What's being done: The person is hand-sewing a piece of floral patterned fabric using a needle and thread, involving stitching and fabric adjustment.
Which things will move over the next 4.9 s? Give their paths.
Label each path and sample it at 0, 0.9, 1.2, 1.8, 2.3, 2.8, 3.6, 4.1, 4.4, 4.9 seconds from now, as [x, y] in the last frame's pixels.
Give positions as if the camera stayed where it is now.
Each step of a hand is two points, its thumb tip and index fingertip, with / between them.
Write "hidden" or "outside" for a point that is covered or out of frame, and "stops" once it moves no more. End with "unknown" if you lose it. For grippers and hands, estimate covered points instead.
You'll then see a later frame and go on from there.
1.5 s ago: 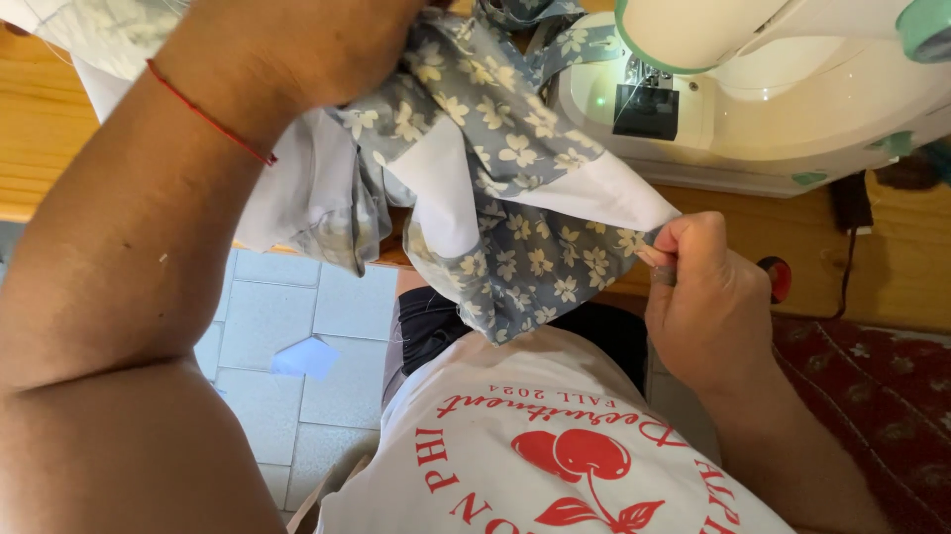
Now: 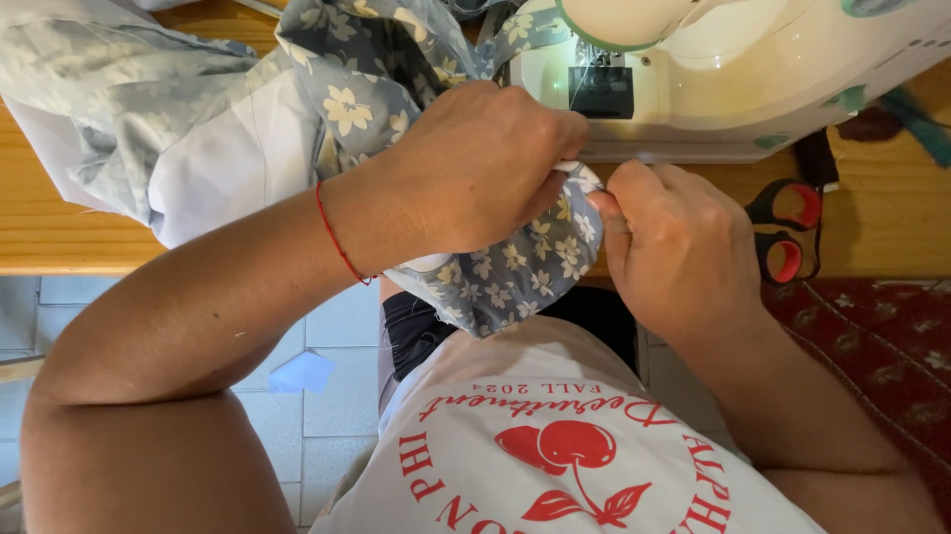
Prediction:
blue and white floral fabric garment: [371, 126] [368, 108] [442, 221] [369, 173] [359, 179] [390, 177] [372, 181] [399, 176] [395, 194] [325, 128]
red and black scissors: [773, 230] [659, 211] [724, 203] [740, 200] [775, 240] [847, 198] [788, 209] [809, 201] [806, 183] [754, 204]
left hand: [546, 173]/[532, 170] [537, 164]/[525, 174] [510, 133]/[462, 130] [336, 112]/[295, 27] [262, 148]/[268, 87] [302, 147]/[310, 64] [238, 24]/[267, 5] unknown
right hand: [607, 193]/[638, 221] [568, 257]/[578, 266] [592, 219]/[599, 237] [629, 198]/[640, 195] [631, 192]/[639, 173] [628, 188]/[683, 206] [649, 204]/[686, 257] [667, 182]/[701, 242] [671, 163]/[712, 228] [605, 219]/[657, 272]

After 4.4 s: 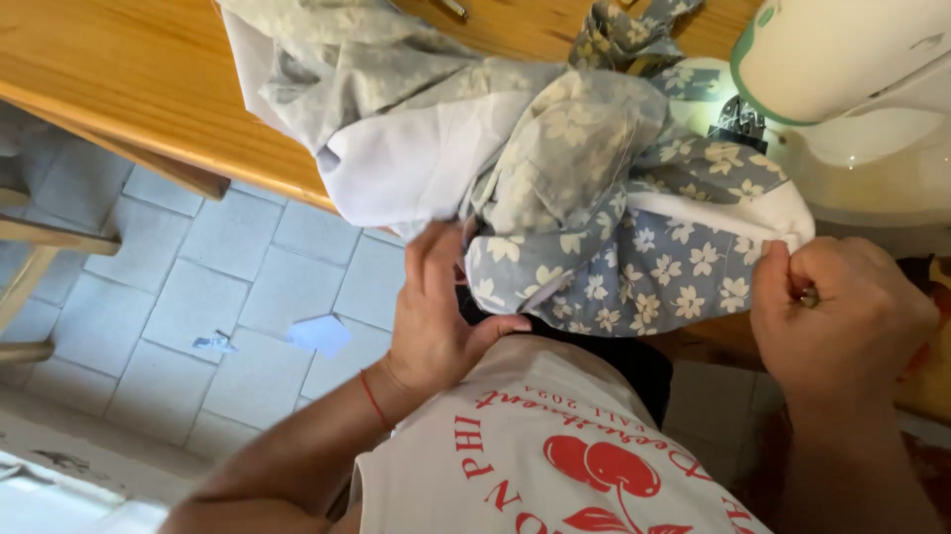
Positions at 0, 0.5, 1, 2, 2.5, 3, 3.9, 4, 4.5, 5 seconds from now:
blue and white floral fabric garment: [528, 185] [488, 110] [503, 169] [470, 137] [480, 145] [493, 155] [482, 199] [479, 204] [458, 138] [461, 149]
red and black scissors: [924, 297] [874, 297] [833, 350] [860, 358] [819, 343] [781, 330] [830, 325] [832, 330] [767, 242] [761, 240]
left hand: [513, 311]/[469, 224] outside [576, 101]/[592, 76] [536, 31]/[525, 26] unknown
right hand: [785, 240]/[813, 311] [714, 269]/[751, 332] [680, 284]/[712, 327] [722, 293]/[749, 346] unknown

